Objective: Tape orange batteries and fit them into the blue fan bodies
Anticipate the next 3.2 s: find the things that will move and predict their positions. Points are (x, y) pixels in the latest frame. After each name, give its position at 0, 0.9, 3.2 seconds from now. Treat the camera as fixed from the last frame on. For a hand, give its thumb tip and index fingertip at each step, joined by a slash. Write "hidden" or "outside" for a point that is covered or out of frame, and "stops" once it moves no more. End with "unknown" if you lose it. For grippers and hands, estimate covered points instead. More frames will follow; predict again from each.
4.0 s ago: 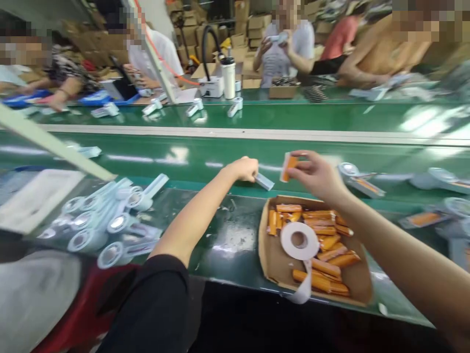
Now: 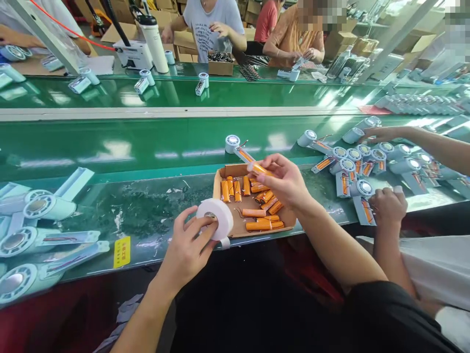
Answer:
white tape roll: (214, 219) (219, 215) (226, 212)
orange battery: (261, 171) (252, 207) hidden
left hand: (209, 233)/(218, 226) (246, 223)/(238, 213) (219, 222)/(240, 221)
right hand: (249, 176)/(255, 169) (254, 203)/(242, 194) unknown

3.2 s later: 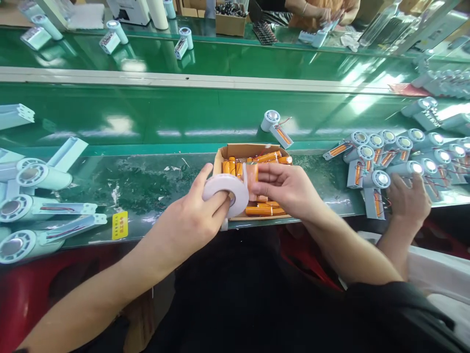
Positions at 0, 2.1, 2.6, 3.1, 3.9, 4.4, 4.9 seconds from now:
white tape roll: (225, 195) (263, 188) (242, 180) (242, 180) (242, 180) (242, 180) (217, 169)
light blue fan body: (50, 171) (50, 171) (48, 169) (208, 124) (216, 126) (223, 107) (223, 107)
orange battery: hidden hidden hidden (231, 93) (223, 122) (236, 110) (236, 110)
left hand: (216, 205)/(239, 206) (258, 210)/(266, 198) (69, 169)/(64, 178) (206, 127)/(210, 133) (222, 127)/(219, 123) (243, 179)/(243, 168) (213, 185)/(228, 177)

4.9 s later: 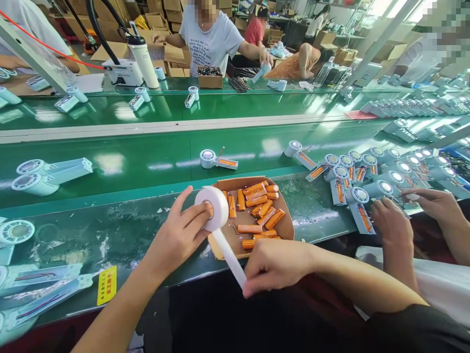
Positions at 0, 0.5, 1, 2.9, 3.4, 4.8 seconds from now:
white tape roll: (211, 208) (211, 227) (217, 234) (238, 212) stops
light blue fan body: (47, 180) (47, 180) (47, 180) (131, 171) (209, 168) (219, 163)
orange battery: hidden (243, 215) (251, 215) (295, 180) (219, 159) (226, 164)
left hand: (208, 225)/(222, 216) (202, 240)/(215, 234) (203, 243)/(217, 240) (167, 164)/(165, 163) (206, 168)/(209, 168) (221, 152)/(226, 155)
right hand: (240, 279)/(257, 290) (239, 212)/(231, 212) (248, 210)/(241, 198) (288, 198)/(313, 186) (221, 162)/(217, 153) (226, 166)/(223, 162)

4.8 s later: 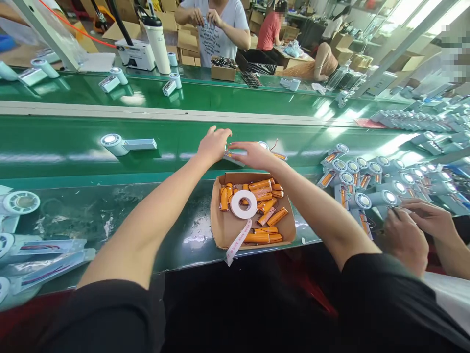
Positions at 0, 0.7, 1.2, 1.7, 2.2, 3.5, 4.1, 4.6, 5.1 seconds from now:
white tape roll: (244, 204) (232, 205) (213, 203) (224, 214) (234, 218) (240, 198) stops
light blue fan body: (228, 155) (258, 148) stops
light blue fan body: (123, 145) (123, 145) (123, 145) (123, 145) (123, 145) (190, 146) (212, 159) stops
orange battery: (236, 156) (268, 154) stops
orange battery: hidden hidden hidden (283, 199) (274, 212) (308, 153) (221, 149) (225, 156) (220, 159)
left hand: (231, 144)/(235, 148) (223, 216)/(231, 215) (211, 216)/(217, 213) (220, 225)/(228, 224) (223, 222)/(237, 223) (189, 151)/(189, 147) (206, 165)/(210, 164) (217, 161)/(216, 160) (221, 153)/(221, 153)
right hand: (235, 158)/(232, 154) (242, 269)/(254, 282) (245, 194)/(243, 192) (287, 173)/(260, 182) (255, 222)/(253, 201) (296, 170)/(317, 148) (224, 159)/(218, 148) (228, 164)/(222, 157) (221, 168)/(223, 167)

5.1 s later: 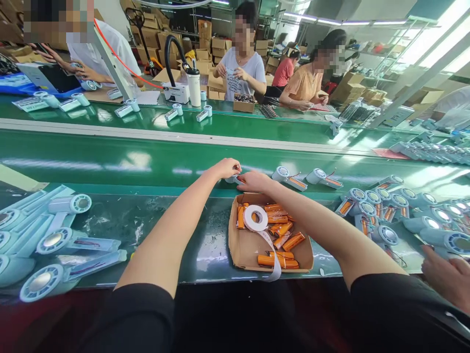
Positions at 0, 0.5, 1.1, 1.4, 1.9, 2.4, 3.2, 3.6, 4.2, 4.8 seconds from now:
white tape roll: (256, 218) (256, 216) (226, 217) (226, 230) (242, 245) (256, 234) (274, 250) (279, 267) (256, 237) (256, 237)
light blue fan body: (234, 177) (298, 173) stops
orange battery: (241, 179) (286, 168) stops
orange battery: hidden hidden (264, 218) (270, 211) (291, 229) (329, 232) (330, 234) (349, 228) (301, 249) (271, 285)
left hand: (240, 174)/(240, 173) (251, 225)/(255, 220) (218, 231)/(232, 222) (217, 238)/(232, 235) (226, 251)/(249, 253) (248, 249)/(269, 247) (270, 257)/(284, 255) (276, 270)/(286, 274) (272, 251)/(277, 245) (267, 270)/(264, 259)
right hand: (239, 187)/(241, 186) (274, 226)/(279, 235) (250, 238)/(255, 235) (267, 217)/(262, 205) (280, 250)/(272, 235) (295, 243)/(294, 225) (318, 239)/(328, 225) (354, 228)/(349, 216) (268, 253)/(266, 235) (252, 272)/(244, 255)

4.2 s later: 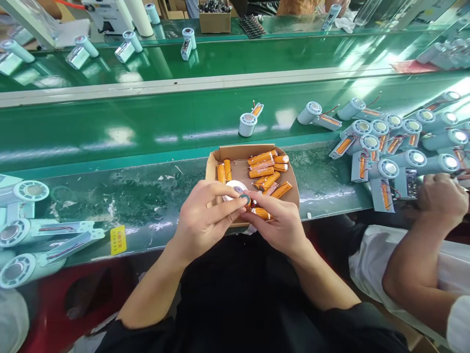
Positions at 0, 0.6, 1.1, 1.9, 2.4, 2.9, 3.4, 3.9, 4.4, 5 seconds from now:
white tape roll: (236, 191) (236, 191) (236, 191) (236, 191) (236, 191) (236, 191) (236, 194) (188, 192) (202, 197) (195, 201)
light blue fan body: (23, 192) (23, 192) (23, 192) (195, 124) (218, 132) (214, 126) (220, 109) stops
orange battery: (258, 211) (197, 274) (159, 313) (205, 97) (214, 113) (214, 126) (231, 119) stops
orange battery: (228, 171) (228, 171) (228, 171) (228, 171) (228, 171) (228, 171) (228, 171) (228, 171) (232, 173) (237, 189)
left hand: (244, 210)/(249, 203) (233, 232)/(229, 222) (179, 251)/(194, 248) (188, 121)/(192, 133) (213, 128)/(216, 130) (219, 113)/(219, 121) (234, 209)/(234, 200) (188, 210)/(193, 204) (200, 217)/(203, 212) (209, 203)/(202, 192)
right hand: (243, 211)/(237, 194) (222, 234)/(204, 222) (207, 302)/(195, 296) (239, 131)/(239, 104) (223, 126)/(218, 118) (215, 143)/(221, 136) (247, 208)/(260, 211) (236, 240)/(238, 246) (228, 178)/(229, 172) (235, 195)/(234, 187)

